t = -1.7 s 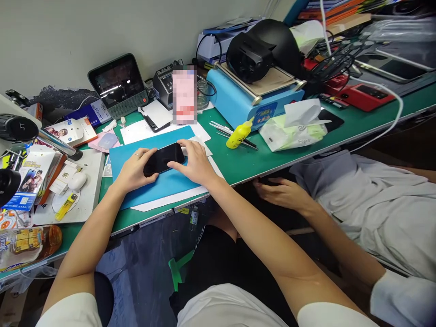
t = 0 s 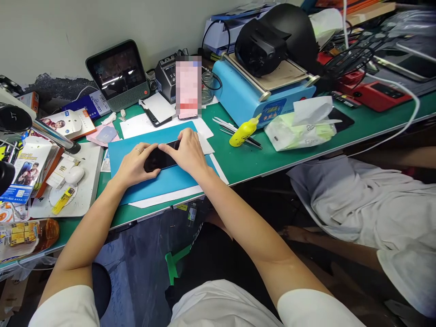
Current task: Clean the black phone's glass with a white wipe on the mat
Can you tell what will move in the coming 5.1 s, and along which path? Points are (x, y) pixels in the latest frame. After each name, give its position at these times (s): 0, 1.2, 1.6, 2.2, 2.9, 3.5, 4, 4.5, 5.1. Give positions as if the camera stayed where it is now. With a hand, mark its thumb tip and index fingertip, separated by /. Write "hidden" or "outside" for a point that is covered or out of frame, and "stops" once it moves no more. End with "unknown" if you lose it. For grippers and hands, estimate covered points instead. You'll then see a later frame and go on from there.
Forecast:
white wipe: (206, 144) (206, 144) (206, 144) (206, 144) (206, 144) (206, 144) (206, 144) (190, 145) (191, 143)
clear black-edged screen protector: (162, 155) (165, 156) (165, 156) (165, 156) (165, 156) (166, 155) (167, 154) (162, 142) (135, 132)
left hand: (157, 169)/(158, 145) (157, 169)/(158, 145) (157, 169)/(158, 145) (157, 169)/(158, 145) (157, 169)/(159, 145) (159, 169)/(160, 145) (162, 170)/(159, 145) (158, 164)/(151, 143) (133, 147)/(131, 132)
right hand: (159, 144)/(175, 139) (178, 133)/(182, 140) (174, 133)/(183, 140) (180, 135)/(181, 142) (181, 142)/(181, 143) (183, 144)/(185, 140) (182, 142)/(185, 139) (192, 146)/(191, 142) (194, 146)/(190, 149)

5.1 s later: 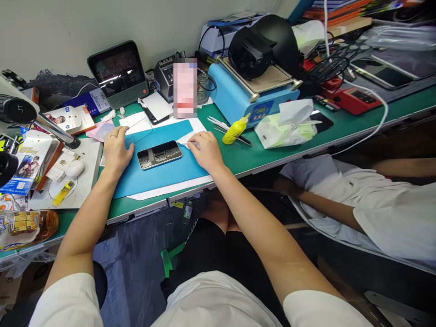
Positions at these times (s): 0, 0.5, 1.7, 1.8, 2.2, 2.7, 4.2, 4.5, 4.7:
black phone: (159, 154) (161, 155) (161, 158) (163, 159) (160, 159) (159, 161) (155, 163) stops
white wipe: (187, 140) (176, 148) (167, 154) (167, 154) (162, 160) (167, 159) (158, 154) (145, 162) (143, 164)
clear black-edged screen protector: (134, 128) (142, 143) stops
left hand: (132, 143)/(130, 128) (146, 149)/(147, 135) (159, 171)/(160, 151) (159, 171)/(160, 153) (156, 173)/(158, 158) (157, 173)/(158, 158) (138, 153)/(146, 150) (137, 150)/(145, 152) (138, 146)/(145, 153)
right hand: (190, 143)/(186, 146) (181, 151)/(178, 155) (173, 171)/(167, 154) (170, 175)/(166, 153) (163, 185)/(161, 158) (163, 182)/(165, 158) (150, 186)/(155, 157) (140, 200)/(142, 164) (136, 204)/(138, 166)

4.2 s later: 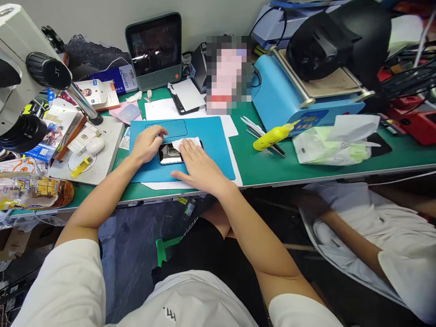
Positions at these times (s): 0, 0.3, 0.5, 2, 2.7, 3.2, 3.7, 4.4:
white wipe: (186, 144) (170, 150) (167, 152) (194, 155) (195, 144) (196, 142) (197, 145) (194, 147)
left hand: (161, 140)/(168, 139) (160, 136)/(168, 141) (162, 133)/(167, 141) (165, 147)/(168, 145) (156, 137)/(158, 139) (155, 136)/(156, 138) (161, 145)/(166, 144) (161, 145)/(167, 142)
right hand: (167, 176)/(177, 147) (155, 188)/(161, 152) (150, 191)/(157, 153) (180, 178)/(187, 152) (181, 164)/(187, 145) (180, 167)/(188, 143) (181, 169)/(189, 148) (180, 168)/(187, 148)

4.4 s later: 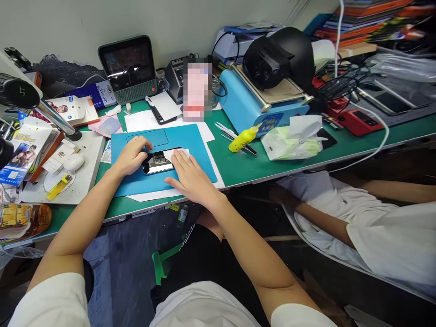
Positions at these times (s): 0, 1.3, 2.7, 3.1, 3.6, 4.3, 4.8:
left hand: (144, 155)/(150, 153) (151, 162)/(154, 155) (149, 156)/(153, 156) (148, 155)/(153, 155) (149, 155)/(154, 156) (152, 152)/(156, 151) (141, 147)/(138, 152)
right hand: (164, 177)/(170, 156) (166, 182)/(173, 159) (162, 171)/(166, 156) (162, 171)/(164, 157) (161, 172)/(164, 156) (164, 168)/(167, 153) (156, 173)/(161, 158)

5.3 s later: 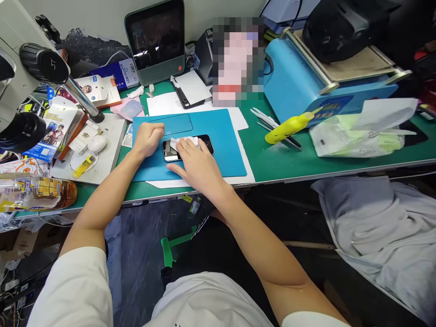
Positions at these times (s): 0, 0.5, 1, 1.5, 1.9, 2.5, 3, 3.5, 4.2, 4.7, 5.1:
white wipe: (183, 144) (176, 150) (171, 148) (169, 150) (182, 154) (210, 154) (208, 150) (206, 151) (206, 144) (204, 141) (177, 138)
right hand: (167, 163)/(175, 143) (158, 171)/(165, 149) (155, 170)/(161, 149) (157, 173)/(161, 154) (173, 170)/(173, 156) (201, 164)/(201, 153) (200, 161)/(200, 152) (194, 164)/(199, 153) (189, 157)/(197, 139) (188, 155)/(198, 140) (158, 166)/(170, 137)

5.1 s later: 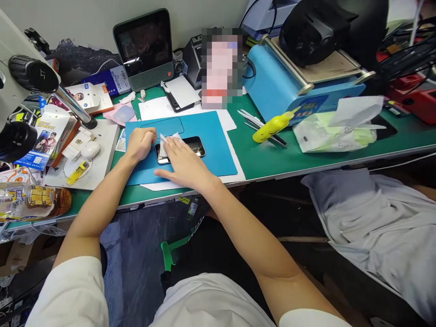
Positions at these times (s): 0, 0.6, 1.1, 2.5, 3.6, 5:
white wipe: (169, 143) (163, 154) (199, 151) (168, 146) (177, 149) (166, 149)
left hand: (151, 135)/(151, 144) (151, 135)/(151, 144) (152, 137)/(152, 146) (155, 139)/(160, 144) (166, 163)/(170, 138) (161, 161)/(172, 141)
right hand: (152, 170)/(162, 142) (148, 190)/(154, 157) (184, 177)/(187, 153) (155, 170)/(159, 146) (170, 169)/(167, 148) (157, 176)/(153, 154)

